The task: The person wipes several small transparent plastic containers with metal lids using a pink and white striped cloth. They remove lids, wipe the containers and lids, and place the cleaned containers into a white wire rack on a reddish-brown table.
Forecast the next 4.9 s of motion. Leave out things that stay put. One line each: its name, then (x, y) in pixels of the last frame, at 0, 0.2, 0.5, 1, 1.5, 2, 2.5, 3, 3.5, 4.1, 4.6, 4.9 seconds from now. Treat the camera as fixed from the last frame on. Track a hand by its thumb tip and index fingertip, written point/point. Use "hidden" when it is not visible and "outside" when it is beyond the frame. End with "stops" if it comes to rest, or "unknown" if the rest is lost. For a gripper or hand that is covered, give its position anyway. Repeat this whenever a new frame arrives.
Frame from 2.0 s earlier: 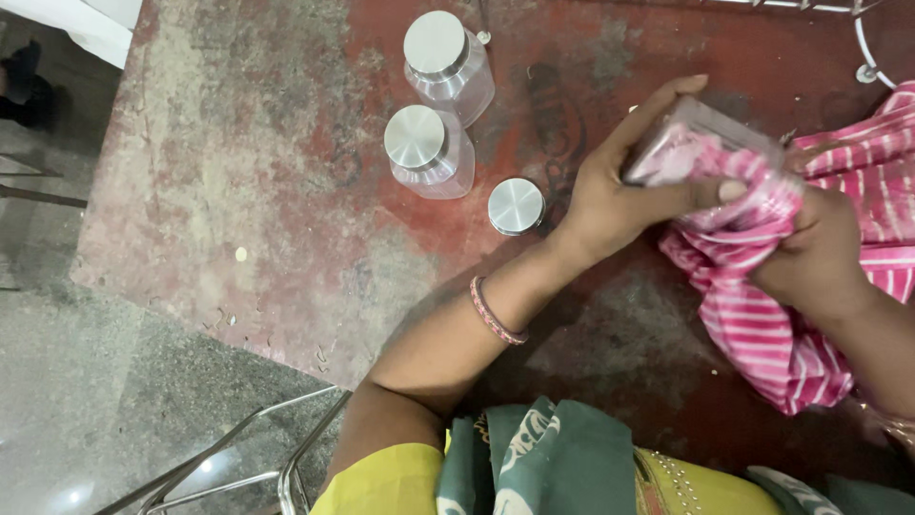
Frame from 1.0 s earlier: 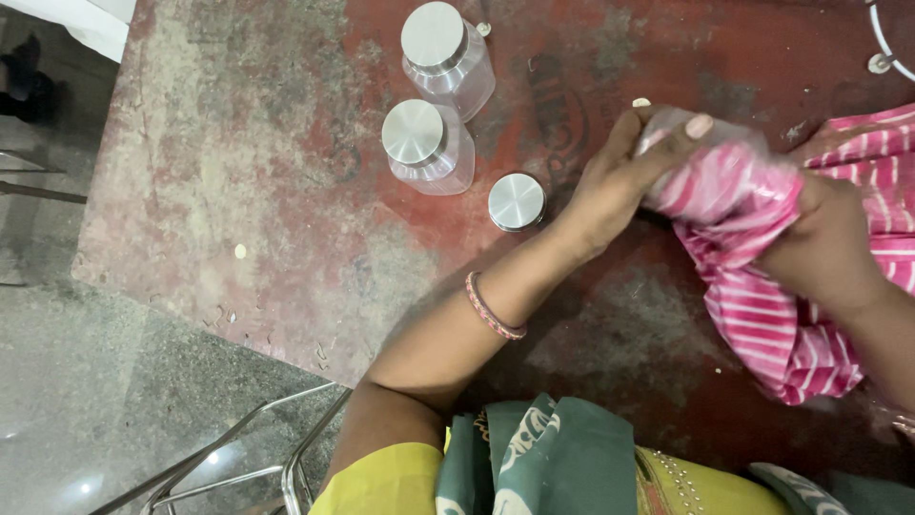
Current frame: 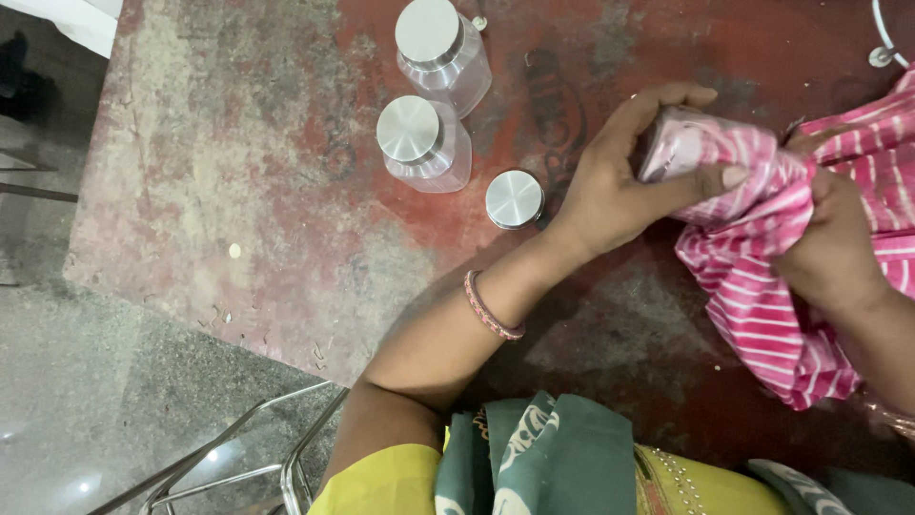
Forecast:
pink and white striped cloth: (779, 257) (780, 293) (783, 255) (778, 292) (780, 291) (826, 197) (804, 206) (803, 213) (803, 244) (807, 276) (801, 245) (852, 253)
clear ribbed plastic jar: (711, 166) (704, 179) (722, 153) (702, 189) (718, 186) (632, 81) (559, 59) (560, 69) stops
round metal lid: (513, 199) (513, 199) (513, 199) (513, 199) (513, 199) (513, 199) (513, 199) (513, 199) (689, 184) (732, 212) (672, 172) (710, 185)
left hand: (718, 183)/(695, 110) (705, 136)/(702, 125) (730, 199)/(704, 88) (710, 170)/(703, 139) (694, 241)/(741, 118) (648, 144)/(603, 33) (602, 102)/(527, 35) (565, 189)/(525, 118) (681, 207)/(686, 142) (715, 267)/(750, 191) (666, 208)/(641, 168) (685, 223)/(703, 213)
right hand: (740, 217)/(736, 182) (721, 235)/(734, 174) (742, 206)/(747, 180) (728, 245)/(735, 175) (734, 238)/(747, 173) (778, 210)/(809, 164) (801, 188)/(818, 155) (836, 168)/(837, 148) (741, 236)/(760, 183) (747, 228)/(720, 206) (825, 199)/(808, 169) (735, 229)/(761, 172)

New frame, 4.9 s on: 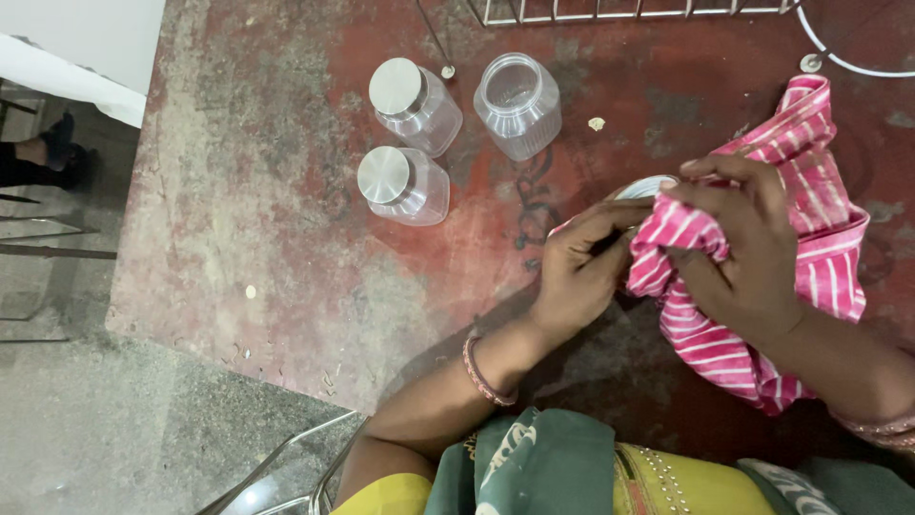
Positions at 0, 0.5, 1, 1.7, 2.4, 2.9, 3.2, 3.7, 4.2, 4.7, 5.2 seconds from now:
pink and white striped cloth: (765, 250) (742, 248) (738, 252) (729, 251) (689, 254) (563, 230) stops
clear ribbed plastic jar: (518, 107) (518, 107) (518, 107) (518, 107) (518, 107) (518, 107) (518, 107) (512, 99) (566, 148) (583, 162) (598, 160)
round metal lid: (646, 197) (688, 225) (682, 239) (661, 199) (600, 285) (524, 215) (482, 204) (499, 60) (526, 117) (587, 131) (625, 129)
left hand: (636, 232)/(649, 222) (679, 270)/(686, 257) (670, 282)/(674, 275) (613, 235)/(628, 227) (581, 203)/(594, 205) (488, 153)/(511, 148) (446, 136)/(476, 136) (536, 141)/(434, 84) (567, 192)/(520, 108) (590, 204)/(542, 114) (596, 210)/(553, 126)
right hand: (676, 235)/(687, 182) (730, 207)/(708, 187) (708, 236)/(721, 175) (700, 219)/(737, 137) (676, 206)/(684, 152) (535, 278)/(520, 197) (523, 226)/(500, 182) (554, 38)/(542, 15) (555, 84)/(545, 68) (620, 175)/(583, 110) (612, 168)/(635, 119)

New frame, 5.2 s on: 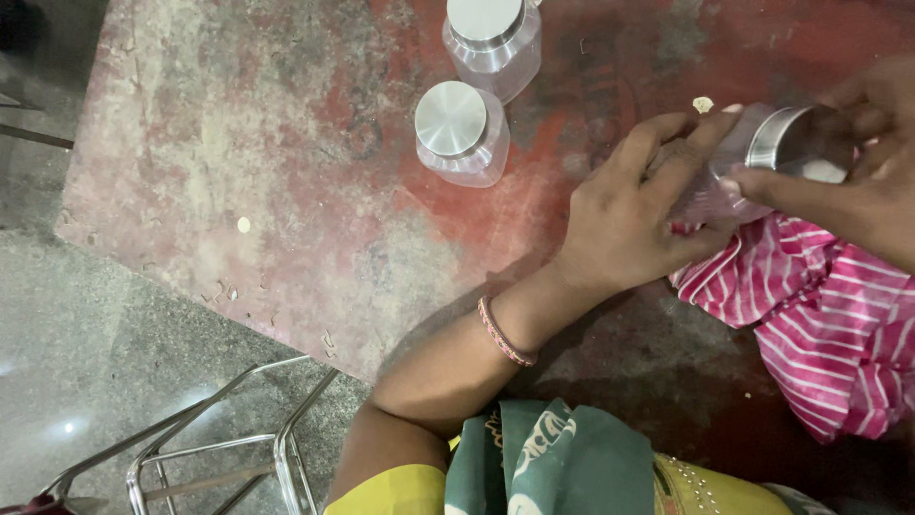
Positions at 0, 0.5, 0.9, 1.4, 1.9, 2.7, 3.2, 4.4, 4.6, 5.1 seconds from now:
clear ribbed plastic jar: (722, 169) (712, 176) (713, 174) (716, 171) (721, 175) (720, 174) (726, 173) (701, 177) (699, 181) (691, 180)
round metal lid: (801, 147) (792, 170) (795, 153) (796, 158) (815, 165) (800, 161) (807, 167) (820, 144) (796, 156) (773, 155)
left hand: (724, 236)/(723, 126) (725, 239)/(729, 124) (724, 236)/(722, 126) (732, 234)/(729, 123) (730, 237)/(727, 121) (730, 241)/(730, 119) (738, 236)/(740, 130) (704, 257)/(711, 120) stops
right hand: (743, 184)/(782, 129) (768, 224)/(764, 145) (780, 210)/(752, 144) (744, 200)/(784, 103) (775, 216)/(767, 121) (756, 229)/(772, 98) (750, 204)/(777, 109) (802, 204)/(772, 120) (802, 198)/(776, 115) (763, 200)/(750, 120)

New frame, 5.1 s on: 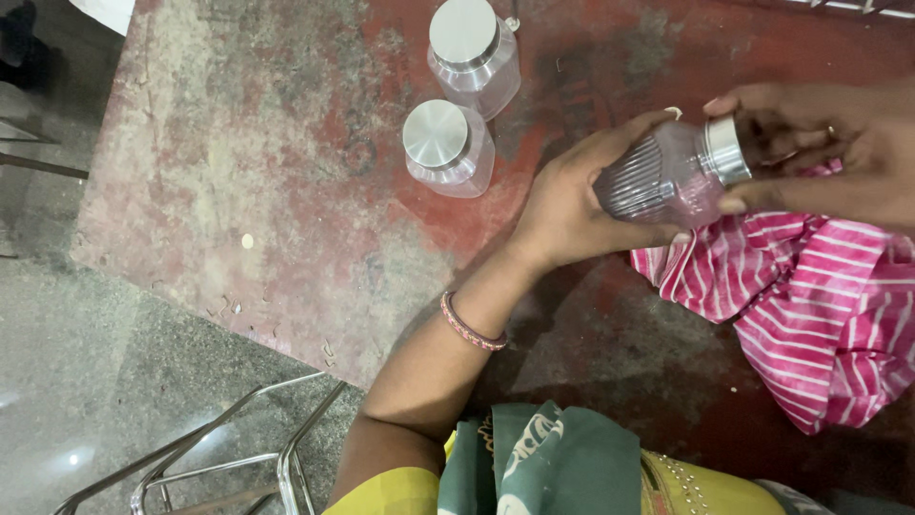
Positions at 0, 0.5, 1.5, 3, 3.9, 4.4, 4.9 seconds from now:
pink and white striped cloth: (791, 283) (791, 283) (791, 283) (791, 283) (861, 275) outside outside
clear ribbed plastic jar: (661, 175) (660, 168) (658, 168) (663, 185) (650, 158) (700, 256) (718, 265)
round metal lid: (732, 147) (729, 141) (731, 148) (698, 154) (656, 119) (697, 182) (740, 251)
left hand: (677, 240)/(670, 109) (682, 232)/(660, 102) (682, 231)/(660, 109) (696, 215)/(675, 120) (689, 204)/(640, 107) (705, 273)/(728, 201) (737, 290)/(731, 190)
right hand: (726, 189)/(709, 116) (744, 184)/(727, 100) (729, 206)/(726, 103) (661, 152)/(693, 123) (863, 215)/(883, 192) (734, 238)/(741, 216) (808, 259)/(801, 196)

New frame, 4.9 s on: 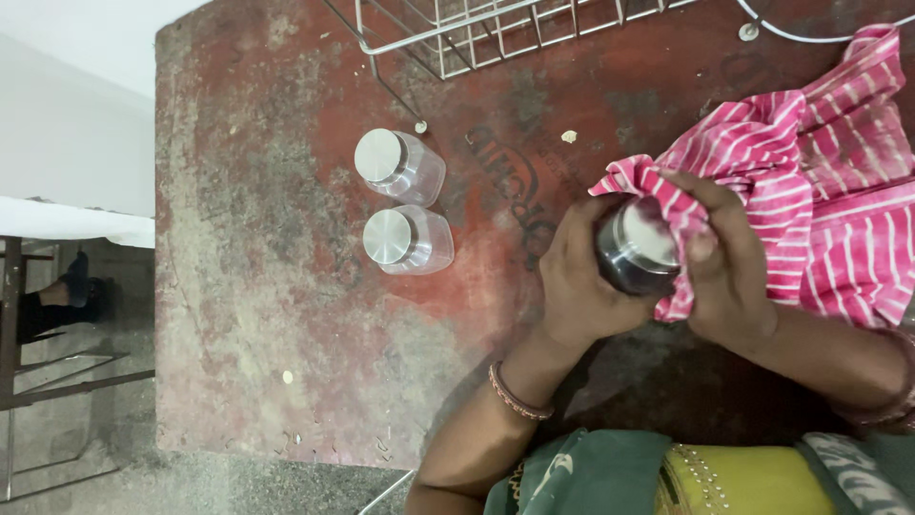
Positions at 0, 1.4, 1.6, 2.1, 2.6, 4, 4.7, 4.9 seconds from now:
pink and white striped cloth: (779, 193) (774, 199) (783, 194) (775, 200) (773, 199) (712, 229) stops
clear ribbed plastic jar: (636, 255) (641, 248) (638, 245) (649, 244) (653, 251) outside outside outside
round metal lid: (648, 236) (637, 217) (639, 188) (643, 205) (658, 241) hidden hidden hidden
left hand: (666, 267)/(612, 194) (642, 281)/(605, 188) (621, 224)/(592, 182) (684, 293)/(608, 183) (699, 304)/(603, 206) unknown
right hand: (688, 227)/(667, 176) (669, 263)/(681, 175) (693, 210)/(669, 164) (666, 253)/(647, 191) (672, 211)/(648, 207) outside outside outside

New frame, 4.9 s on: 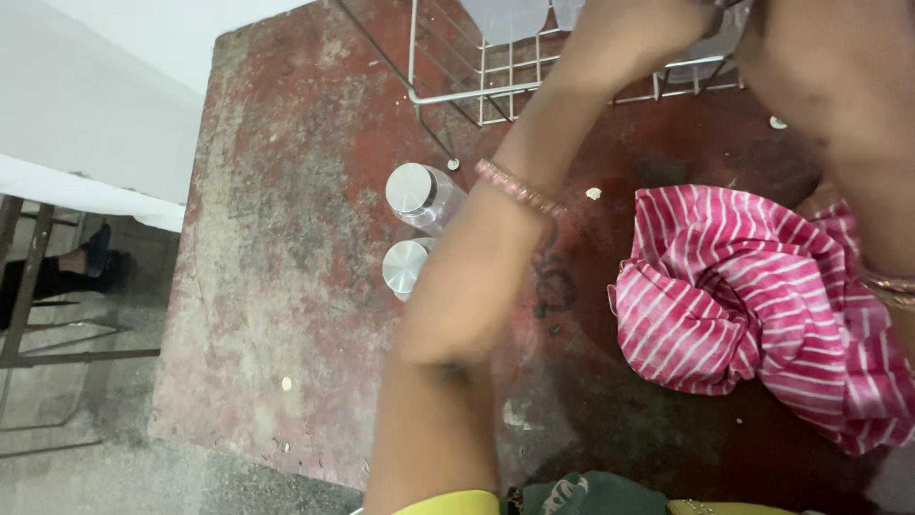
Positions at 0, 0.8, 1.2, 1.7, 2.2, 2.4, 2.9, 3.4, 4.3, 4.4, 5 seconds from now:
pink and white striped cloth: (758, 298) (758, 298) (758, 298) (758, 298) (758, 298) (758, 298) (764, 281) (780, 268) (789, 285) (791, 289) (826, 289)
clear ribbed plastic jar: (703, 50) (703, 71) stops
clear plastic jar: (419, 269) (448, 268) (571, 277) (578, 246) (563, 229) (573, 225) stops
round metal lid: (405, 266) (435, 268) (537, 270) (538, 251) (497, 264) (541, 309) (635, 298) (665, 302) (660, 288) (660, 300) hidden
right hand: (762, 31)/(753, 15) (543, 281)/(511, 237) (552, 332)/(527, 218) (558, 280)/(562, 192) (554, 280)/(568, 179) (582, 277)/(589, 176) (734, 304)/(702, 265) (689, 342)/(673, 311) (672, 326)/(665, 307) (673, 322)/(650, 312) (720, 263)/(730, 232)

